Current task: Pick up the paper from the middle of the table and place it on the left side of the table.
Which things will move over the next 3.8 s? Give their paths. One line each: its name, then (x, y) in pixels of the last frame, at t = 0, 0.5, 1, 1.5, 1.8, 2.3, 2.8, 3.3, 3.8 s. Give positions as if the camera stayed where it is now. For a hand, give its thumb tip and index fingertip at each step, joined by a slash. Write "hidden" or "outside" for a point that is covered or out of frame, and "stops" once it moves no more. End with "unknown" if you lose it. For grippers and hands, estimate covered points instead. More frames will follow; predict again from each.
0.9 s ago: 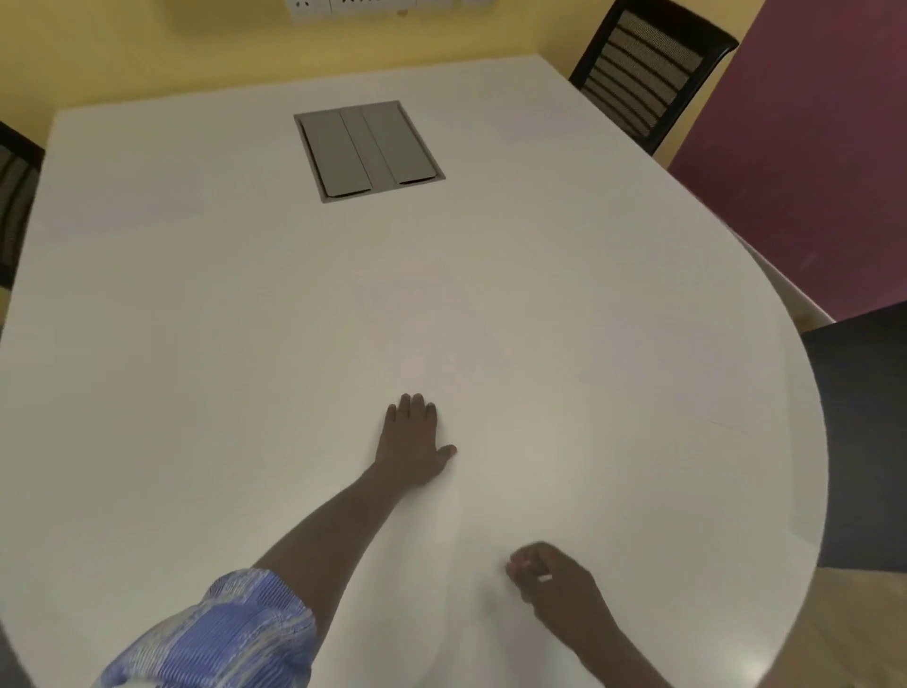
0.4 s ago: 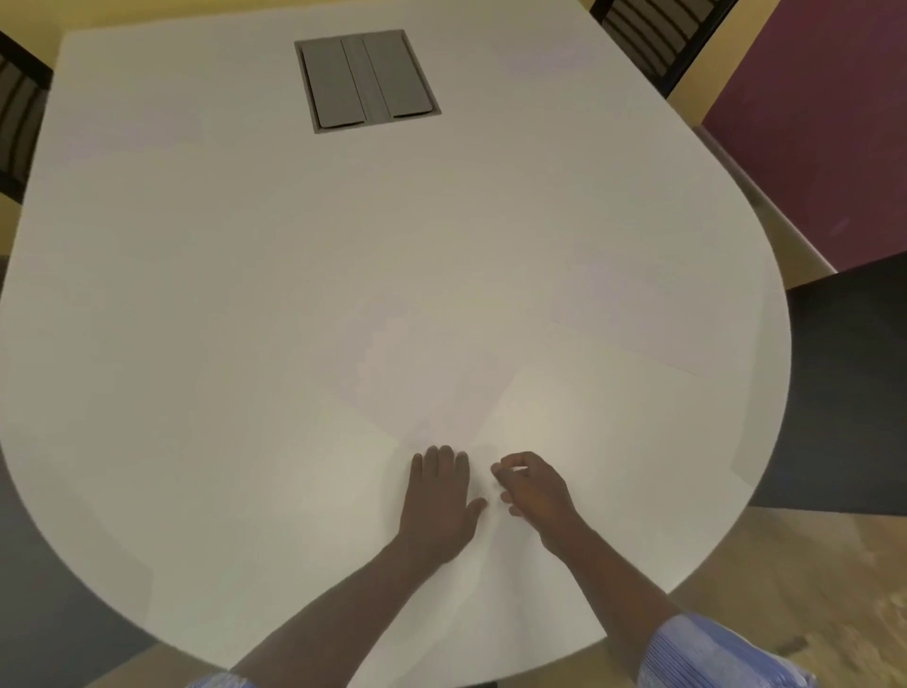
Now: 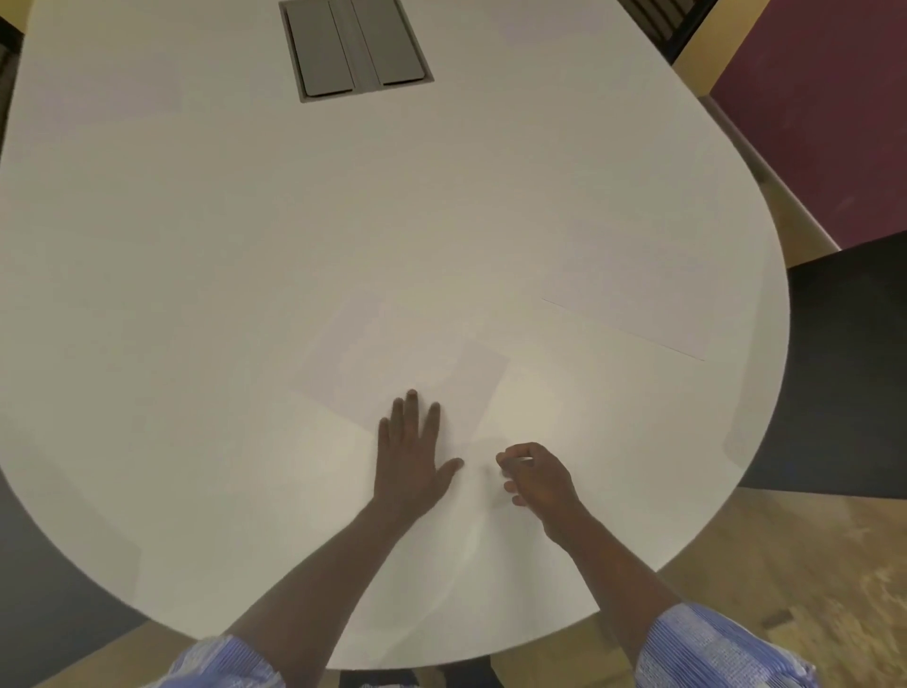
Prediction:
white sheet of paper: (404, 377) (401, 371) (372, 372) (222, 306) (173, 279) (152, 334) (151, 366) (139, 360) (139, 360)
left hand: (460, 458)/(430, 412) (452, 445)/(420, 400) (418, 428)/(409, 404) (241, 334)/(268, 350) (192, 336)/(241, 330) (99, 392)/(99, 388) (104, 412)/(63, 424) (156, 412)/(93, 392) (153, 407)/(89, 387)
right hand: (501, 454)/(505, 457) (476, 428)/(483, 436) (438, 373)/(448, 397) (275, 306)/(291, 313) (119, 250)/(150, 258) (218, 272)/(240, 279) (221, 311)/(224, 315) (204, 338)/(213, 297) (212, 347)/(211, 302)

